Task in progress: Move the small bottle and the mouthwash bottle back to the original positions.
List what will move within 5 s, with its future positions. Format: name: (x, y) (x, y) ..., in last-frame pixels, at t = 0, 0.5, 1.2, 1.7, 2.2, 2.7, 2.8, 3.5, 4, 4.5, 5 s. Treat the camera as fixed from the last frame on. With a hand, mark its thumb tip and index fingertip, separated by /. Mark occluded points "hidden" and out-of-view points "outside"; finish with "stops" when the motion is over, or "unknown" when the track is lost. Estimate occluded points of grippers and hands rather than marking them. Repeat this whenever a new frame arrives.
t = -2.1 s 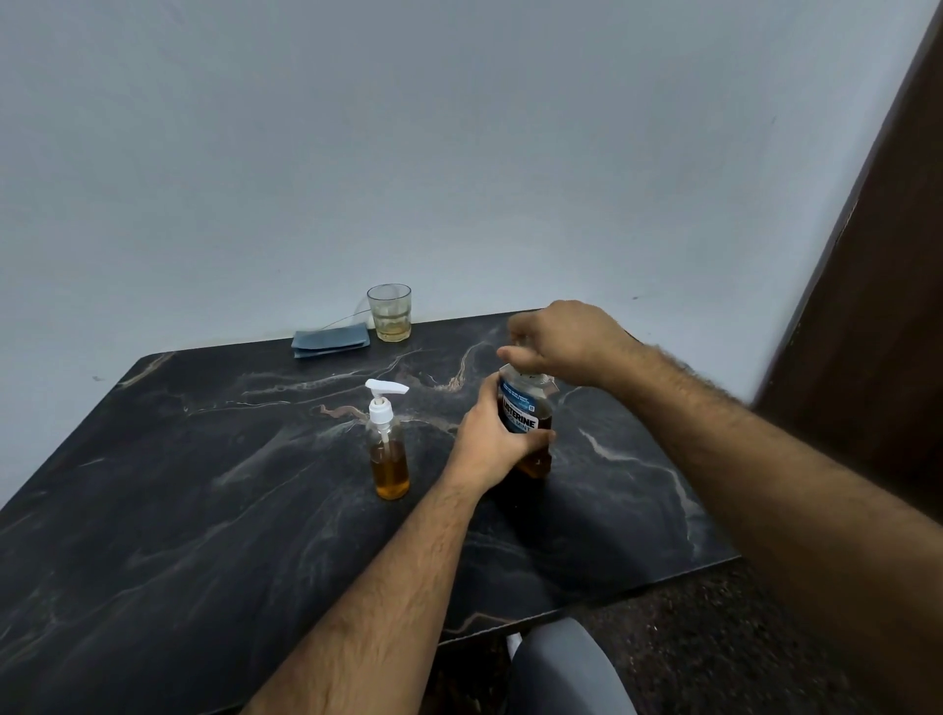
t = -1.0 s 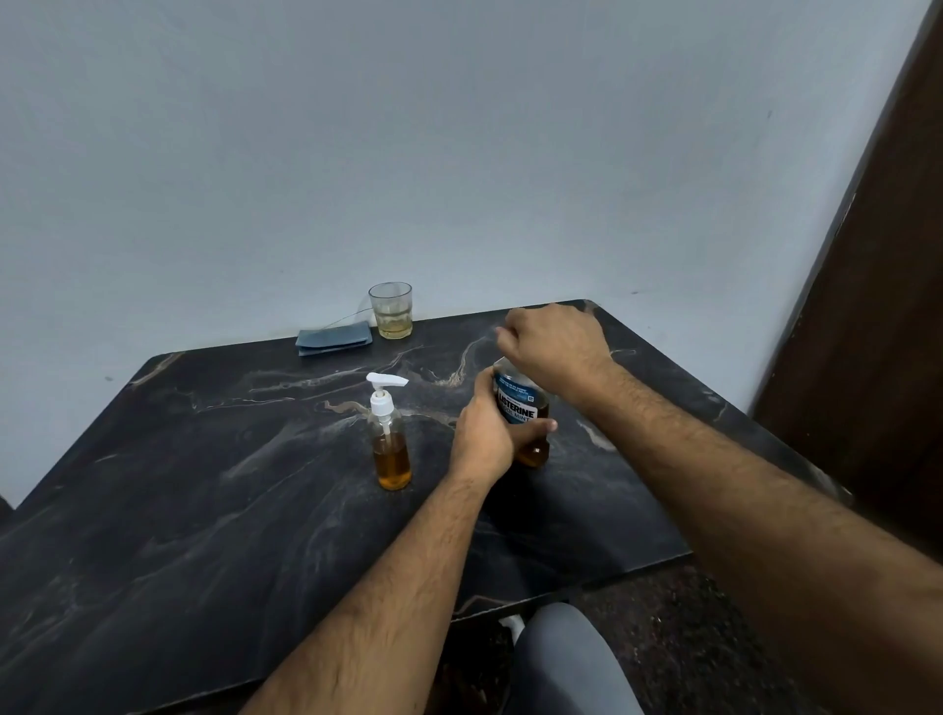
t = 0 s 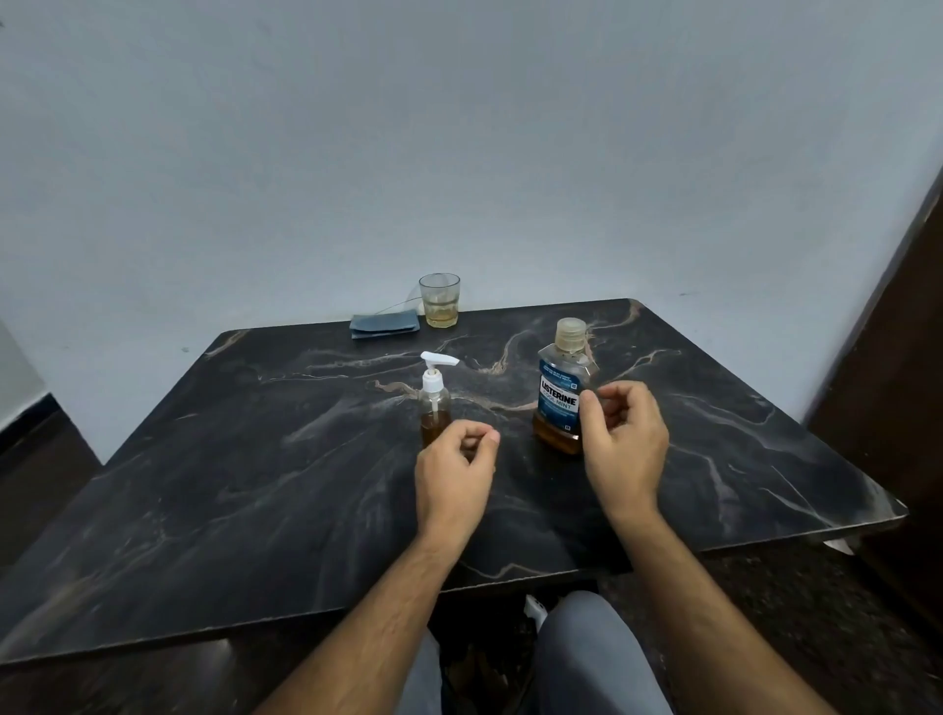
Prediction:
Listerine mouthwash bottle: (563, 394) (563, 394) (606, 382) (635, 379) stops
translucent mouthwash cap: (572, 333) (572, 333) (618, 324) (647, 323) stops
small pump bottle: (435, 410) (435, 410) (435, 410) (435, 410) (435, 413) (499, 365) (511, 358) (511, 348) (511, 350) (510, 388) (513, 403)
clear drinking glass: (441, 301) (441, 301) (441, 301) (441, 301) (441, 301) (441, 301) (441, 301) (442, 294) (449, 310) (441, 381) (447, 401)
left hand: (493, 434)/(495, 437) (456, 425)/(412, 400) (456, 429)/(420, 403) (458, 428)/(421, 403) (403, 405)/(405, 409) (411, 374)/(406, 373) (419, 360)/(409, 356) (467, 293)/(416, 283) (470, 309)/(425, 293) (465, 387)/(422, 343) (473, 414)/(433, 355)
right hand: (589, 394)/(598, 398) (567, 411)/(600, 406) (600, 406)/(622, 386) (620, 402)/(662, 381) (429, 430)/(456, 387) (478, 376)/(497, 366) (488, 369)/(503, 350) (494, 350)/(512, 339) (492, 349)/(517, 327) (486, 373)/(514, 303) (482, 391)/(473, 318)

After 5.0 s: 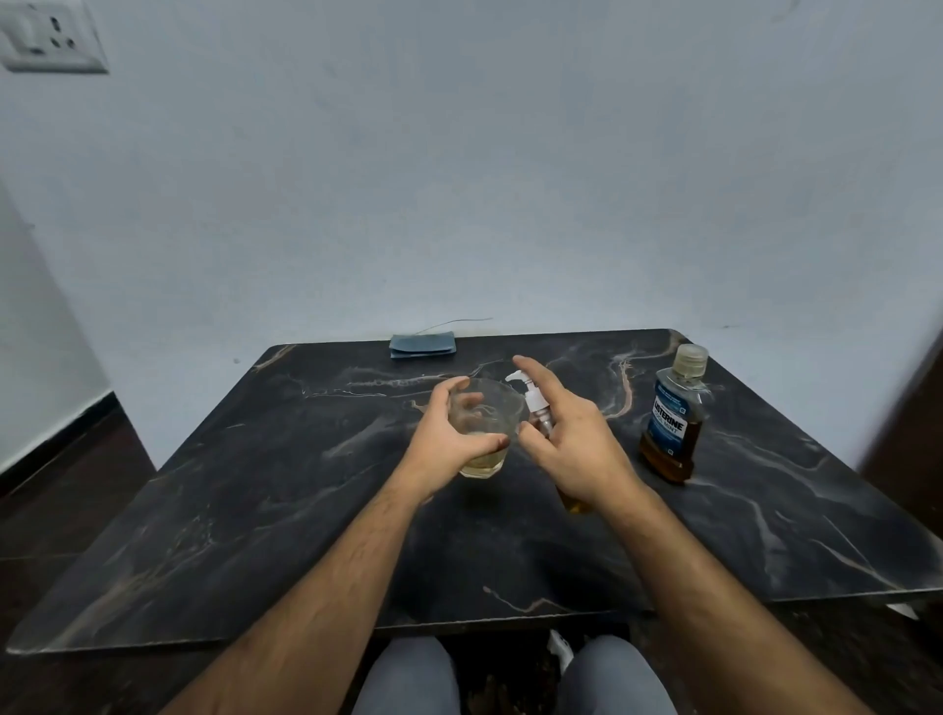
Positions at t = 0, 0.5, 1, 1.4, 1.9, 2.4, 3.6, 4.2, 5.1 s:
small pump bottle: (551, 435) (558, 434) (558, 436) (560, 435) (559, 433) (566, 423) (539, 356) (520, 318) (519, 315)
clear drinking glass: (483, 427) (491, 432) (489, 432) (488, 431) (486, 429) (465, 426) (464, 351) (477, 319) (472, 323)
left hand: (508, 442)/(471, 380) (523, 447)/(484, 384) (522, 447)/(482, 384) (524, 446)/(482, 383) (521, 442)/(481, 382) (495, 435)/(447, 381) (487, 352)/(441, 324) (493, 320)/(457, 300) (487, 331)/(464, 317)
right hand: (519, 420)/(514, 348) (524, 420)/(523, 352) (526, 419)/(529, 354) (529, 421)/(532, 362) (529, 425)/(537, 355) (540, 430)/(595, 353) (527, 360)/(546, 338) (513, 319)/(529, 307) (522, 328)/(542, 313)

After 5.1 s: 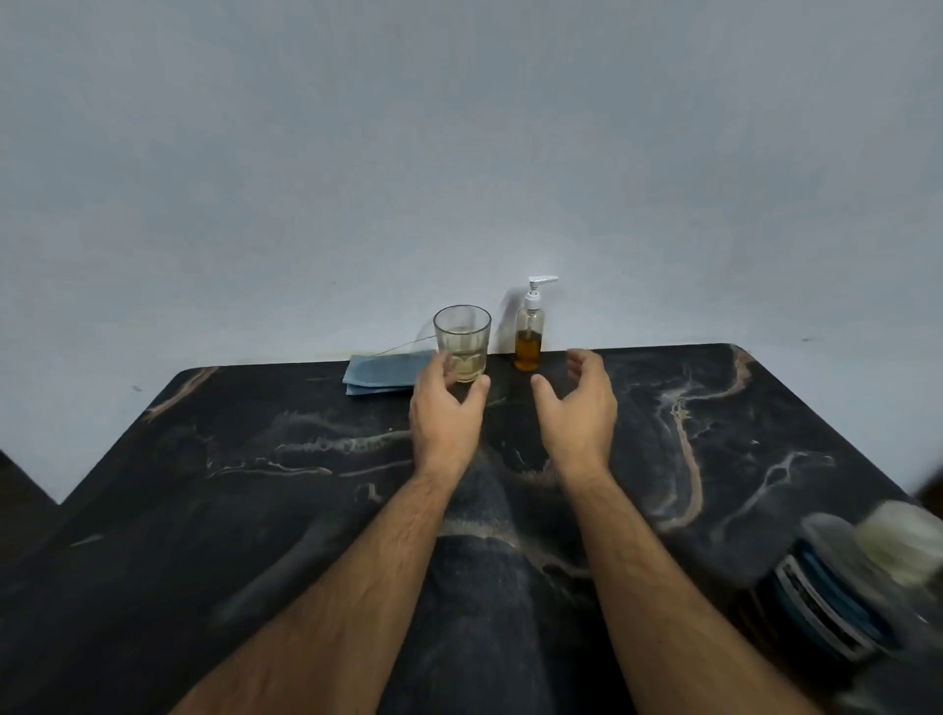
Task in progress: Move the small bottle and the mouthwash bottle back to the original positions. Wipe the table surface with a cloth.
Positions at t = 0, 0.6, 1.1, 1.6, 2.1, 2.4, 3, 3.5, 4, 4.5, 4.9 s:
Listerine mouthwash bottle: (837, 601) (837, 601) (831, 603) (808, 594) (640, 395) (611, 330) (604, 319) stops
translucent mouthwash cap: (902, 543) (902, 543) (889, 525) (856, 512) (660, 331) (622, 277) (613, 268) stops
folded blue cloth: (390, 372) (390, 372) (390, 372) (390, 372) (390, 372) (390, 372) (390, 372) (390, 372) (391, 370) (387, 373) (457, 460)
left hand: (486, 378)/(450, 351) (670, 595)/(668, 556) (785, 585)/(784, 520) (736, 596)/(749, 552) (603, 410)/(598, 376) (582, 358)/(579, 323) (554, 383)/(559, 356) (342, 397)/(337, 385) (348, 366)/(343, 379) (352, 391)/(354, 393) (405, 495)/(409, 484)
right hand: (539, 375)/(570, 349) (781, 675)/(796, 696) (829, 667)/(863, 630) (807, 628)/(818, 577) (640, 415)/(648, 388) (613, 344)/(622, 322) (627, 343)/(647, 317) (445, 389)/(449, 395) (426, 375)/(424, 392) (424, 388)/(427, 394) (479, 450)/(483, 448)

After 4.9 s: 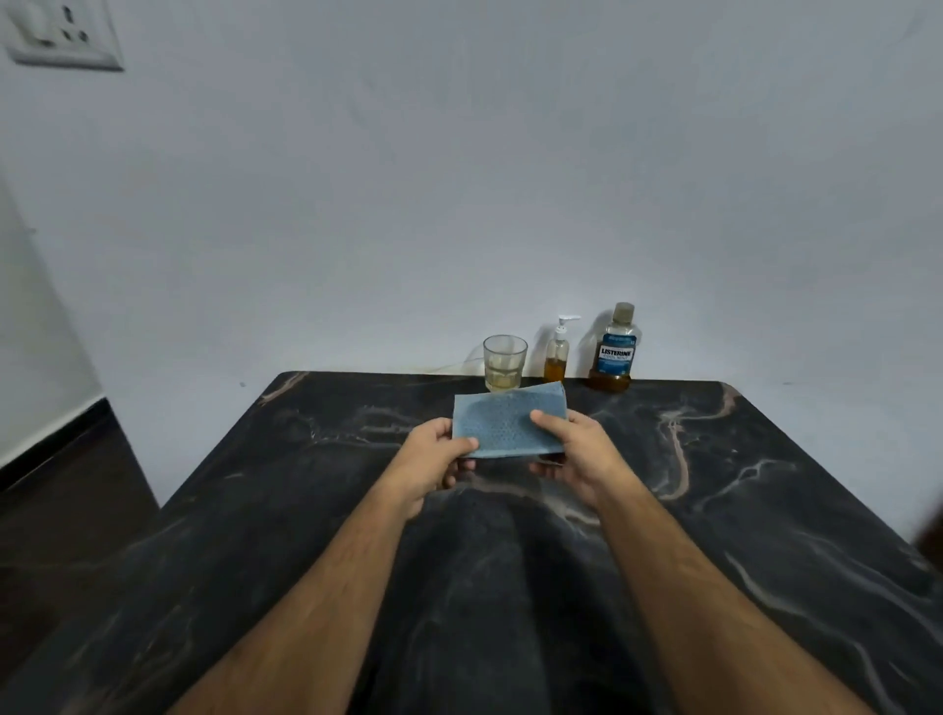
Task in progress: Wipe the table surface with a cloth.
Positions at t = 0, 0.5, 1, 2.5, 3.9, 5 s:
folded blue cloth: (510, 422) (548, 540) (578, 605) (505, 550) (725, 575) (527, 553)
left hand: (473, 444)/(475, 438) (474, 549)/(481, 542) (297, 556)/(287, 536) (276, 571)/(266, 537) (440, 531)/(410, 495) (317, 535)/(317, 509)
right hand: (527, 413)/(527, 415) (570, 529)/(562, 514) (598, 634)/(579, 606) (458, 591)/(477, 535) (691, 599)/(696, 552) (505, 590)/(508, 536)

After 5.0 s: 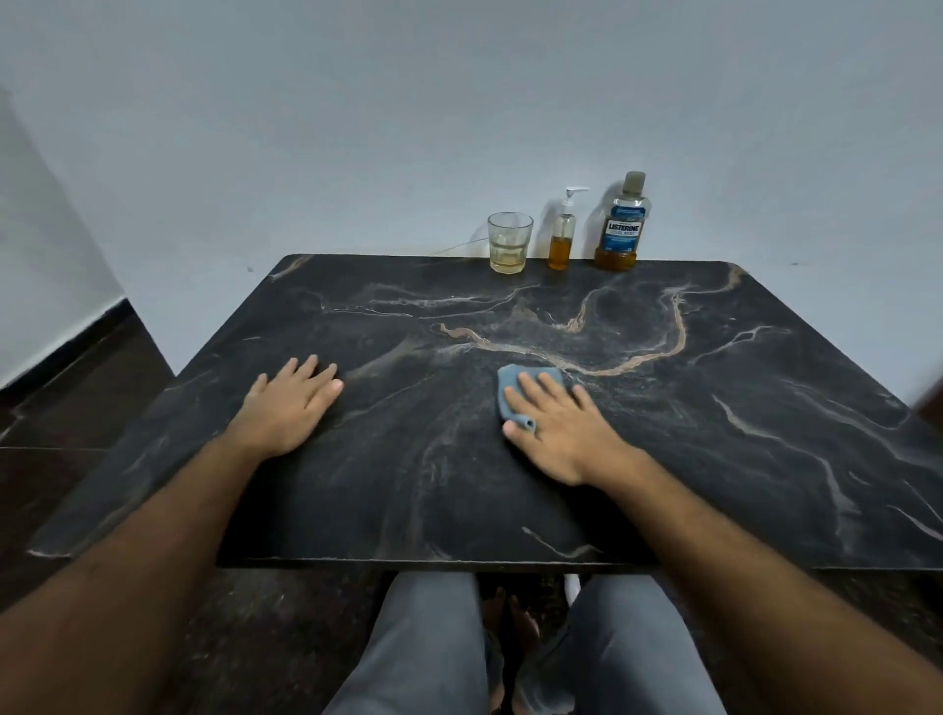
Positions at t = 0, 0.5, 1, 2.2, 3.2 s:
folded blue cloth: (529, 394) (417, 389) (446, 525) (503, 356) (446, 260)
left hand: (335, 380)/(334, 364) (332, 375)/(327, 361) (344, 379)/(357, 382) (461, 364)/(469, 357) (420, 268)/(411, 256)
right hand: (509, 420)/(512, 383) (381, 419)/(393, 380) (425, 594)/(414, 516) (559, 380)/(564, 362) (479, 274)/(476, 264)

